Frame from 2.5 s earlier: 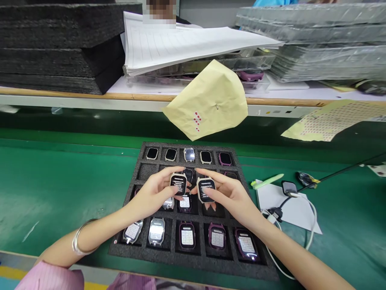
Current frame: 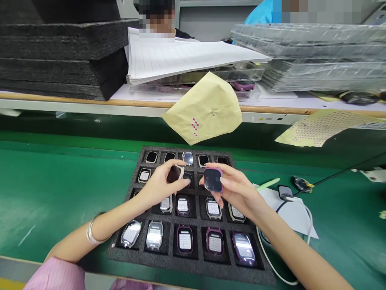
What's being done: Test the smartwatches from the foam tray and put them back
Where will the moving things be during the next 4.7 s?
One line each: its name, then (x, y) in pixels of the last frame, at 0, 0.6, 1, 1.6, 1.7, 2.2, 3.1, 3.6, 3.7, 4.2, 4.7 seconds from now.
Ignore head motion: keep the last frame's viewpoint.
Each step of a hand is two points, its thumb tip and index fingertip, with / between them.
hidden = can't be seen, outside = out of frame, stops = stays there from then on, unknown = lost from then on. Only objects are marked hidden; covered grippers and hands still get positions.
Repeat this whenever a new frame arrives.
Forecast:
silver smartwatch: (176, 174) (177, 184) (177, 184) (176, 183) (176, 184) (175, 184) (179, 180) (180, 186) stops
purple smartwatch: (213, 180) (206, 185) (207, 185) (206, 188) (207, 187) (207, 186) (204, 183) (207, 189) (207, 190) (206, 191) (230, 184)
left hand: (189, 178)/(188, 164) (185, 188)/(190, 173) (184, 190)/(189, 174) (182, 188)/(187, 175) (182, 189)/(187, 175) (181, 189)/(187, 175) (187, 187)/(186, 169) (183, 188)/(188, 174) (183, 190)/(189, 176) (185, 190)/(189, 179) (187, 184)/(188, 178)
right hand: (219, 178)/(205, 165) (211, 185)/(199, 170) (212, 186)/(201, 171) (210, 190)/(201, 174) (210, 190)/(201, 174) (209, 187)/(202, 174) (208, 179)/(198, 170) (206, 186)/(197, 171) (206, 187)/(197, 172) (206, 190)/(197, 174) (226, 189)/(223, 176)

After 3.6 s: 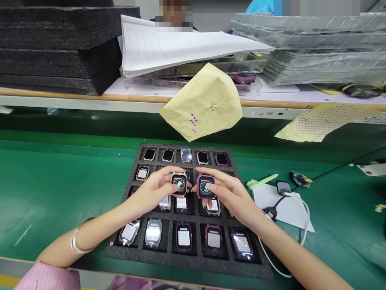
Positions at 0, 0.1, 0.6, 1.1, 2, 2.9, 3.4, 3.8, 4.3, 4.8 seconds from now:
black foam tray: (187, 205) (187, 205) (187, 205) (187, 205) (184, 217) (183, 221) stops
silver smartwatch: (179, 184) (179, 185) (180, 186) (178, 185) (164, 184) hidden hidden hidden hidden hidden
purple smartwatch: (206, 186) (206, 187) (205, 188) (229, 180) hidden (231, 204) hidden hidden hidden hidden
purple smartwatch: (187, 177) (187, 177) (187, 177) (187, 177) (187, 177) (187, 183) (177, 176) (172, 173) (176, 181) (176, 185)
purple smartwatch: hidden hidden hidden (206, 179) (205, 190) (218, 196) (204, 187) (196, 181) (204, 188) (204, 188)
left hand: (181, 186)/(187, 172) (181, 187)/(187, 173) (184, 188)/(188, 176) (185, 182)/(187, 175) (171, 187)/(167, 184) (197, 182)/(197, 183) (189, 176)/(187, 166) (181, 178)/(183, 163) (184, 186)/(187, 170) (185, 190)/(189, 173)
right hand: (205, 184)/(196, 168) (205, 184)/(196, 169) (205, 187)/(195, 171) (226, 186)/(222, 172) (204, 191)/(203, 189) (216, 181)/(218, 178) (200, 176)/(194, 169) (201, 182)/(193, 163) (212, 186)/(197, 169) (212, 186)/(198, 167)

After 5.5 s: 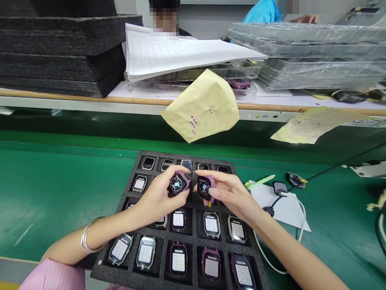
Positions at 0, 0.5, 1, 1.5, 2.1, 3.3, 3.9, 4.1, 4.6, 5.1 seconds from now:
black foam tray: (183, 220) (183, 220) (183, 220) (183, 220) (183, 220) (183, 220) (183, 220) (183, 220) (186, 235) (185, 234)
purple smartwatch: (178, 184) (178, 187) (176, 185) (177, 183) (177, 178) (186, 175) (187, 190) (180, 201) stops
purple smartwatch: (206, 187) (206, 187) (205, 189) (205, 189) (202, 184) (213, 180) (226, 181) (229, 171) (234, 179) (225, 166)
silver smartwatch: (148, 164) (148, 164) (148, 164) (148, 164) (148, 164) (148, 164) (148, 164) (148, 166) (146, 174) (144, 174)
left hand: (185, 189)/(190, 173) (185, 191)/(191, 185) (183, 189)/(189, 183) (183, 187)/(187, 178) (186, 190)/(188, 171) (189, 192)/(191, 166) (188, 209)/(197, 184) (175, 162)/(173, 153) (154, 163)/(156, 162) (148, 172)/(146, 173)
right hand: (209, 189)/(196, 172) (208, 189)/(196, 171) (208, 192)/(197, 174) (210, 189)/(195, 171) (200, 193)/(194, 168) (211, 182)/(206, 166) (225, 182)/(219, 168) (230, 169)/(226, 158) (235, 174)/(230, 165) (231, 163)/(224, 154)

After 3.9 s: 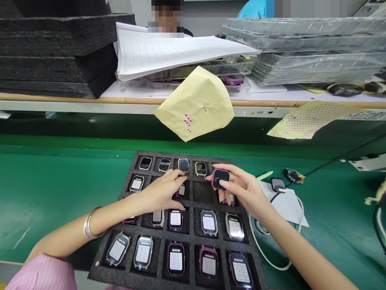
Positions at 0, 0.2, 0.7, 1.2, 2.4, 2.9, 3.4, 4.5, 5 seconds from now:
black foam tray: (181, 219) (181, 219) (183, 234) (183, 233) (181, 236) stops
purple smartwatch: (180, 188) (174, 201) stops
purple smartwatch: (221, 179) (225, 168) (229, 176) (220, 164) (206, 148) (197, 170) (195, 176) (195, 183) (197, 183)
silver smartwatch: (145, 163) (144, 166) (143, 174) (141, 173) (160, 167) (162, 174) (164, 181) stops
left hand: (184, 208)/(193, 183) (171, 161)/(169, 153) (150, 163)/(152, 162) (144, 172)/(143, 173) (172, 172)/(174, 153) (173, 180)/(177, 160) (174, 185)/(179, 165) (173, 187)/(180, 172) (172, 188)/(180, 173)
right hand: (220, 180)/(214, 166) (225, 166)/(221, 156) (230, 172)/(226, 163) (226, 161)/(219, 151) (210, 149)/(206, 136) (202, 174)/(193, 154) (203, 178)/(193, 161) (200, 185)/(188, 167) (201, 187)/(188, 169)

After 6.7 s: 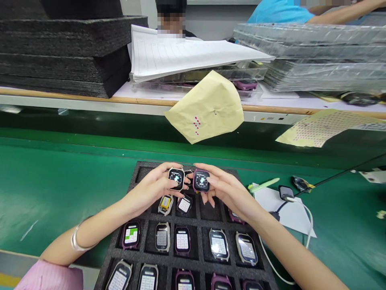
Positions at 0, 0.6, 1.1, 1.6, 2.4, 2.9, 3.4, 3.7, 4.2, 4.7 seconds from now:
purple smartwatch: (201, 180) (206, 184) (203, 185) (204, 187) (204, 192) (203, 192) (203, 191) (203, 191) (203, 191) (204, 181)
silver smartwatch: (176, 179) (178, 181) (171, 185) (172, 186) (171, 187) (171, 187) (171, 184) (170, 185) (172, 185) (177, 181)
left hand: (180, 181)/(183, 167) (181, 184)/(184, 169) (180, 193)/(182, 178) (182, 192)/(185, 177) (178, 194)/(184, 181) (179, 193)/(185, 178) (178, 192)/(184, 177) (177, 192)/(182, 180) (181, 192)/(183, 179) (181, 185)/(186, 169)
right hand: (207, 177)/(195, 165) (206, 182)/(199, 168) (208, 189)/(199, 172) (207, 192)/(197, 172) (206, 195)/(197, 179) (206, 196)/(196, 178) (205, 196)/(196, 179) (205, 195)/(195, 179) (205, 194)/(194, 176) (205, 181)/(196, 166)

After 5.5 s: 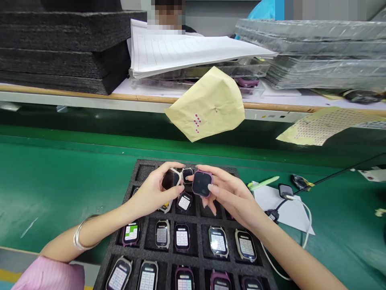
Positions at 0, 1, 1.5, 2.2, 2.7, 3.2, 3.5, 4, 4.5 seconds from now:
purple smartwatch: (202, 184) (204, 191) (202, 194) (203, 193) (203, 193) (206, 195) (202, 185) (204, 181) (207, 184)
silver smartwatch: (171, 179) (174, 186) (173, 192) (173, 188) (173, 187) (173, 191) (174, 182) (178, 184) (179, 184)
left hand: (183, 187)/(185, 168) (182, 191)/(187, 169) (181, 197)/(189, 180) (180, 192)/(187, 176) (179, 191)/(186, 175) (180, 195)/(187, 179) (185, 192)/(187, 169) (179, 188)/(186, 172) (179, 188)/(186, 174)
right hand: (208, 185)/(198, 166) (212, 190)/(198, 172) (210, 195)/(195, 176) (209, 195)/(195, 176) (206, 194)/(194, 177) (211, 199)/(197, 179) (207, 185)/(194, 165) (205, 183)/(197, 166) (205, 181)/(199, 168)

